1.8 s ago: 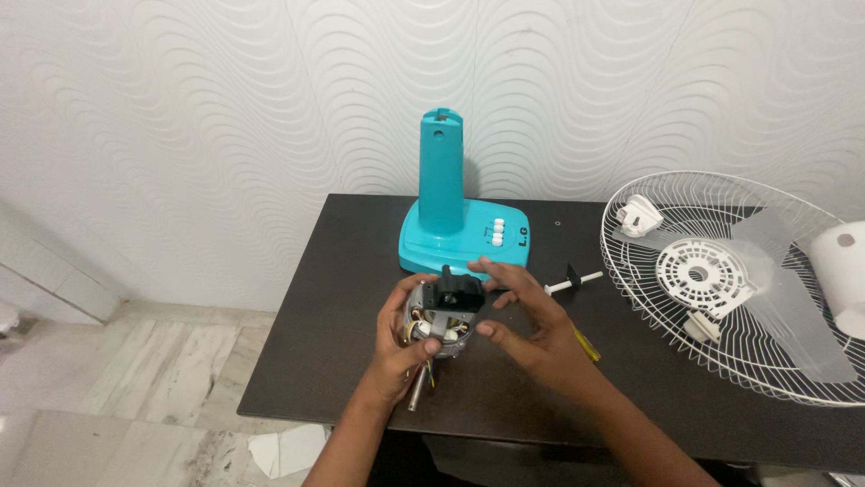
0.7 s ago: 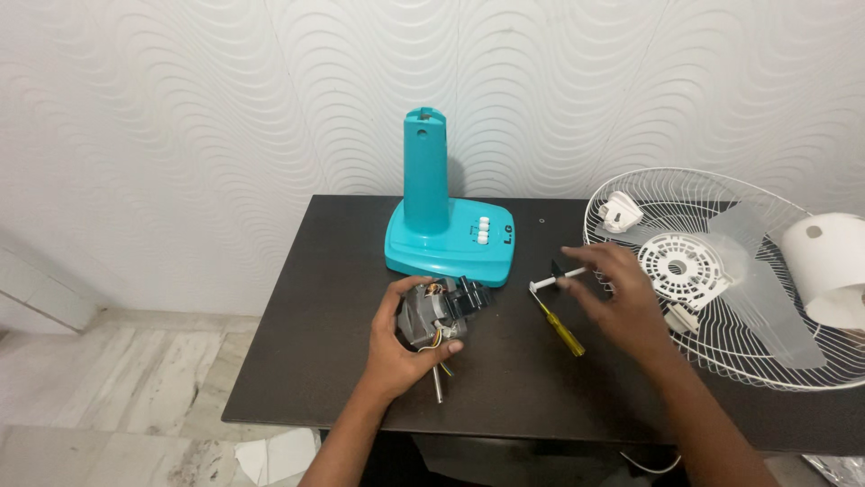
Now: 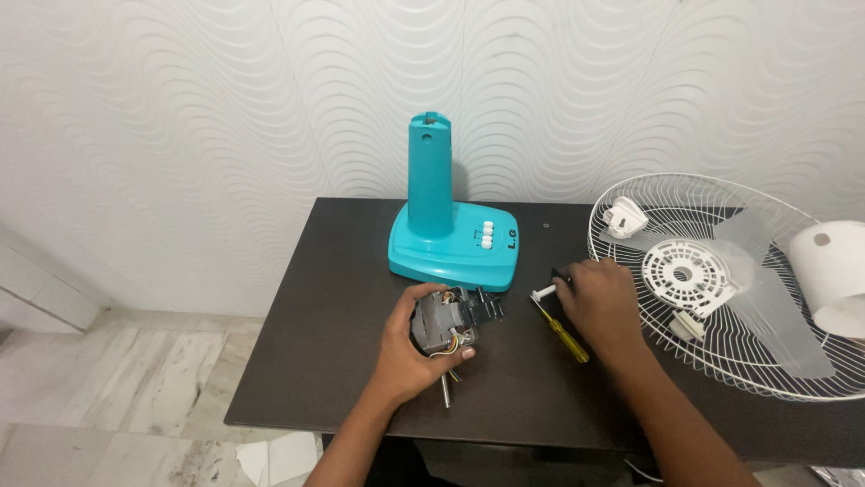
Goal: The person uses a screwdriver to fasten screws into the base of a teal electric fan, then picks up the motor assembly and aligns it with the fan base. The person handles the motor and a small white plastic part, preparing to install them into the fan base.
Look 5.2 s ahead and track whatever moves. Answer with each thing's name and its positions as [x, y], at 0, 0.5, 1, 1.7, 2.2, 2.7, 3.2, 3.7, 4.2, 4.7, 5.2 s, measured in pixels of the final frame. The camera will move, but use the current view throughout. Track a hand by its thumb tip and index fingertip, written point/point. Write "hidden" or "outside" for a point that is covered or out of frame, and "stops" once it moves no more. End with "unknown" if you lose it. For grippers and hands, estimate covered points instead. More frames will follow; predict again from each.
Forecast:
metal fan motor with black gearbox: [446, 319] [448, 322] [451, 323] [452, 315] [465, 308] [473, 310] stops
black gearbox cover with white pin: [557, 283] [582, 252] [631, 260] [569, 282] [549, 299] [550, 302] [549, 305] [590, 280] [600, 294] [613, 283] [695, 301]
left hand: [472, 353]/[444, 290] [473, 355]/[447, 293] [473, 355]/[449, 293] [470, 337]/[440, 283] [491, 327]/[455, 279] [533, 313]/[532, 285] [531, 306]/[531, 301] [567, 295]/[564, 290] [577, 304]/[577, 307] [604, 292]/[596, 286] [679, 302]/[672, 303]
right hand: [555, 281]/[567, 277] [589, 256]/[599, 245] [642, 269]/[643, 259] [583, 291]/[582, 276] [559, 309]/[557, 300] [560, 310]/[555, 301] [554, 316]/[551, 305] [587, 324]/[602, 251] [596, 318]/[605, 283] [625, 319]/[618, 295] [691, 337]/[692, 283]

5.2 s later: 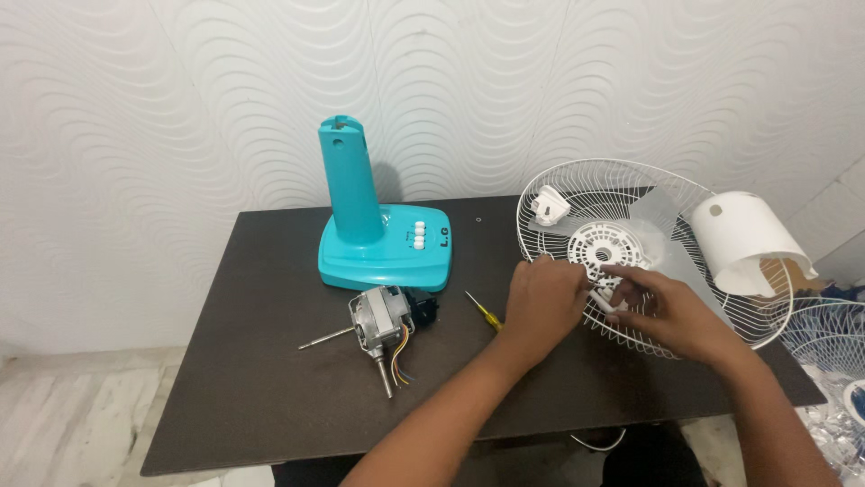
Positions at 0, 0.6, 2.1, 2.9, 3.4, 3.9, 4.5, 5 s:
black gearbox cover with white pin: [595, 287] hidden hidden hidden hidden [607, 306] stops
left hand: [587, 288]/[581, 290] [595, 309]/[595, 290] [532, 275]/[527, 248] [500, 276]/[505, 278] [445, 278]/[450, 272] [410, 356]/[383, 284] [418, 355]/[417, 297] [405, 347]/[396, 295]
right hand: [604, 320]/[601, 269] [620, 337]/[606, 291] [573, 303]/[584, 295] [572, 313]/[582, 306] [557, 322]/[573, 304] [483, 301]/[465, 290] [482, 297]/[474, 287] [486, 294]/[478, 287]

